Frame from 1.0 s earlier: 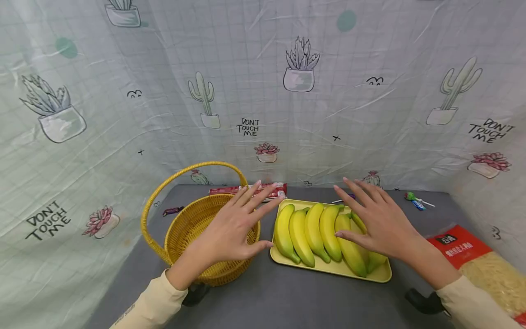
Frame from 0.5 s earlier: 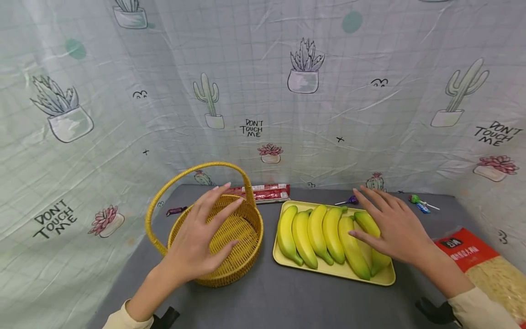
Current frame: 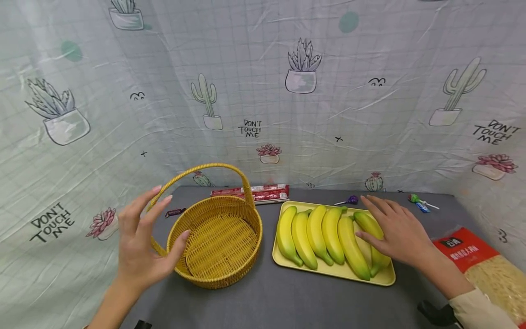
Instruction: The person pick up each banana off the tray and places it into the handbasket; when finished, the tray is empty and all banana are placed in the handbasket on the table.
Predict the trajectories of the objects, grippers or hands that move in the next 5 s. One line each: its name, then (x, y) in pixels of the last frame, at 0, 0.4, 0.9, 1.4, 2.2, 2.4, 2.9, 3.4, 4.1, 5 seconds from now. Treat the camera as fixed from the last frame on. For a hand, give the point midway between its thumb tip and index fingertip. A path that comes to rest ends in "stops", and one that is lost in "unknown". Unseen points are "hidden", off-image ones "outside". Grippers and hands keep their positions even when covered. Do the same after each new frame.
yellow banana: (376, 239) (376, 239) (376, 239) (376, 239) (375, 238) (375, 238) (380, 231) (379, 227) (371, 220) (347, 213)
left hand: (176, 215) (156, 221) (170, 235) (174, 243) (156, 239) stops
right hand: (358, 216) (359, 219) (361, 220) (364, 227) (368, 230) (370, 230) (377, 224) (374, 219) (366, 211) (343, 206)

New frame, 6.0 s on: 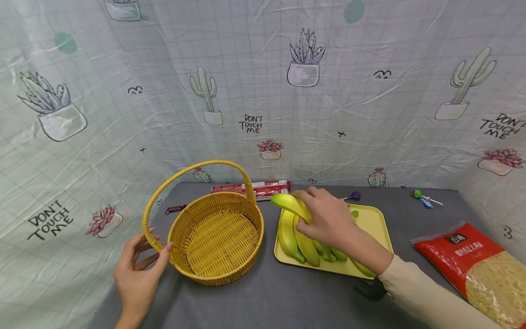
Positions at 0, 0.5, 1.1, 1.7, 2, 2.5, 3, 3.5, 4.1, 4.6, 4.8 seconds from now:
yellow banana: (308, 218) (286, 218) (257, 212) (231, 215) (224, 214) (217, 212) (213, 215) (215, 215) stops
right hand: (295, 207) (275, 207) (246, 207) (219, 214) (210, 216) (202, 216) (200, 220) (204, 219) (202, 218) (200, 218) (200, 222)

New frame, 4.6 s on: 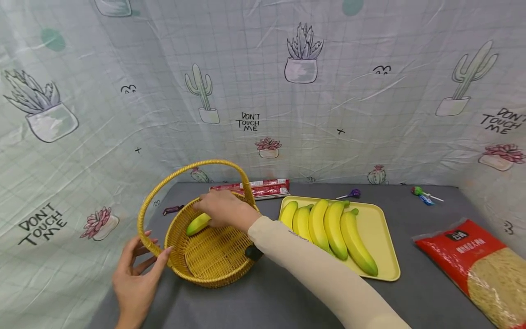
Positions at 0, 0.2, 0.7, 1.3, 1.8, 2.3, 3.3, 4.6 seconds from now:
right hand: (198, 217) (198, 221) (193, 227) (213, 212) (248, 205) (279, 201) (336, 212) (355, 235)

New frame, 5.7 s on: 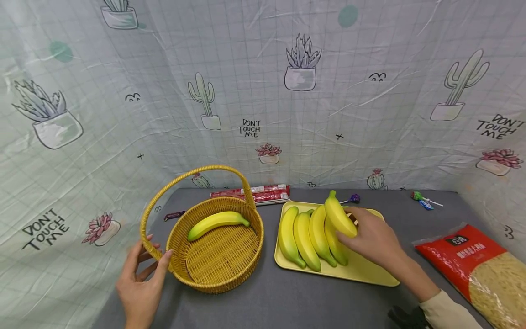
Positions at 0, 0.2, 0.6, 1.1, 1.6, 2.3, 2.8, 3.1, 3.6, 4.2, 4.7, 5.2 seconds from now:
yellow banana: (347, 227) (339, 225) (323, 219) (305, 219) (282, 221) (252, 222) (228, 228) (217, 234) (212, 244) (217, 266) (224, 270) (228, 267)
right hand: (338, 222) (330, 219) (316, 216) (298, 218) (279, 221) (248, 225) (227, 230) (216, 237) (211, 247) (217, 268) (225, 270) (215, 256)

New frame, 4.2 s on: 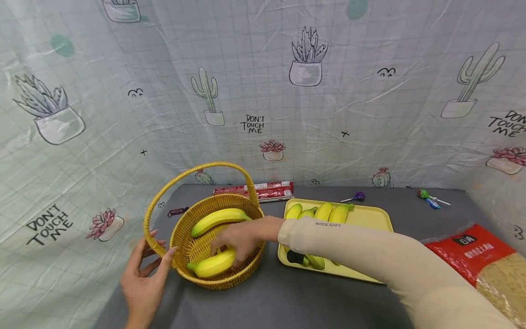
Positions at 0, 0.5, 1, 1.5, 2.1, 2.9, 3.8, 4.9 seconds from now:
yellow banana: (220, 263) (226, 268) (231, 264) stops
right hand: (220, 265) (228, 268) (218, 254) (227, 237) (259, 205) (310, 192) (345, 206) (341, 224)

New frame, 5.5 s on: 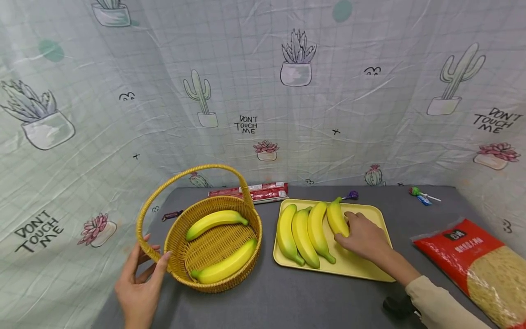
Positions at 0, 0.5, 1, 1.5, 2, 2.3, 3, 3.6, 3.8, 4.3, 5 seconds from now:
yellow banana: (339, 225) (341, 224) (344, 225) (343, 218) (337, 210) (332, 209) (312, 209) (295, 215) (287, 218) (272, 229) (232, 238)
right hand: (341, 225) (343, 227) (346, 229) (344, 220) (336, 211) (332, 208) (314, 212) (299, 219) (293, 222) (276, 233) (236, 242)

